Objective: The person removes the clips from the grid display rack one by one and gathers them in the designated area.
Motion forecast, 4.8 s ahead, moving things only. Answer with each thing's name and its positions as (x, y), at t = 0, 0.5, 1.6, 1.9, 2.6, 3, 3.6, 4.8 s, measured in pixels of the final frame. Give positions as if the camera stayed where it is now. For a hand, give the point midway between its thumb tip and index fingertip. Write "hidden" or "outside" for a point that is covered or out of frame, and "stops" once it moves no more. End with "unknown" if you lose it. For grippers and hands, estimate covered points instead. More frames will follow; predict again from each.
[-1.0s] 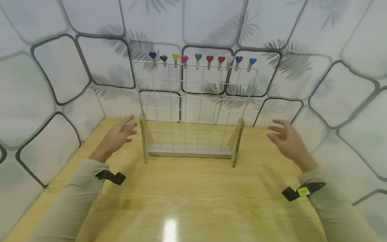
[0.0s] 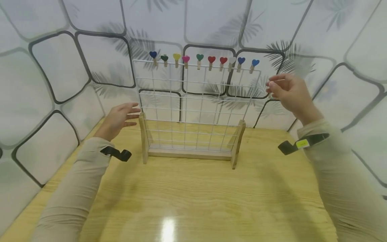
light blue heart clip: (254, 65) (254, 65) (252, 67) (252, 66) (252, 66) (252, 66) (256, 62) (273, 89)
left hand: (136, 103) (144, 100) (143, 108) stops
right hand: (267, 83) (259, 66) (250, 62) (250, 63) (250, 62) (250, 63) (254, 58) (271, 86)

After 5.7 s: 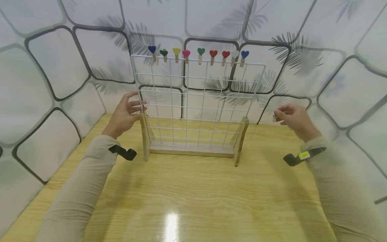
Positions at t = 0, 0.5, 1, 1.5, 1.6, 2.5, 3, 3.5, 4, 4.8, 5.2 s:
light blue heart clip: (275, 116) (275, 128) (270, 140) (266, 146) (266, 147) (263, 152) (262, 154) (261, 155) stops
right hand: (274, 112) (274, 124) (268, 136) (264, 142) (264, 143) (262, 148) (261, 150) (260, 151) (260, 152) (269, 137) (274, 124)

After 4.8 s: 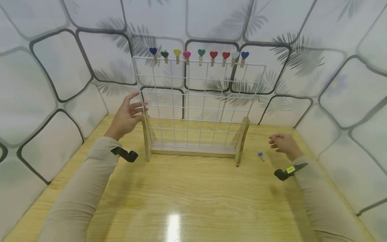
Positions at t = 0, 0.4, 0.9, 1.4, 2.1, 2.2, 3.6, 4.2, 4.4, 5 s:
right hand: (270, 137) (275, 124) (276, 104) (275, 91) (273, 70) (273, 67) (248, 54) (241, 55) stops

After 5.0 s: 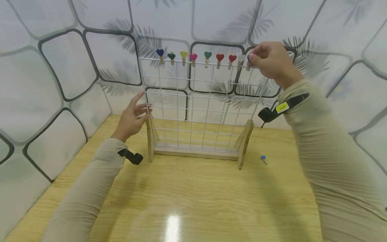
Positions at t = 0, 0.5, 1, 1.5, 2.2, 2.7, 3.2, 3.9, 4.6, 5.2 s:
dark blue heart clip: (249, 62) (250, 62) (253, 56) (264, 57) (277, 82) (277, 104) (277, 124) (277, 142) (273, 151) (272, 157)
right hand: (248, 59) (249, 58) (253, 52) (263, 53) (275, 79) (275, 101) (275, 120) (276, 138) (272, 149) (271, 154)

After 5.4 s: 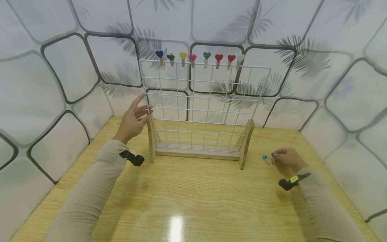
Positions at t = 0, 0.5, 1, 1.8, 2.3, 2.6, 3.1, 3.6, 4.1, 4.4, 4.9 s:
right hand: (273, 155) (272, 155) (271, 155) (277, 135) (284, 112) (284, 99) (285, 83) (281, 64) (274, 56) (267, 54) (254, 52)

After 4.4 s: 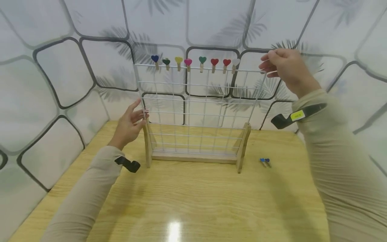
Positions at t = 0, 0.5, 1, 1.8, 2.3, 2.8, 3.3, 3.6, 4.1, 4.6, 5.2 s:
white heart clip: (235, 65) (235, 65) (235, 65) (234, 66) (234, 66) (234, 66) (234, 66) (234, 66) (237, 62) (250, 55) (268, 62)
right hand: (262, 58) (249, 55) (238, 58) (232, 62) (232, 62) (232, 62) (233, 61) (233, 61) (236, 58) (250, 51) (266, 57)

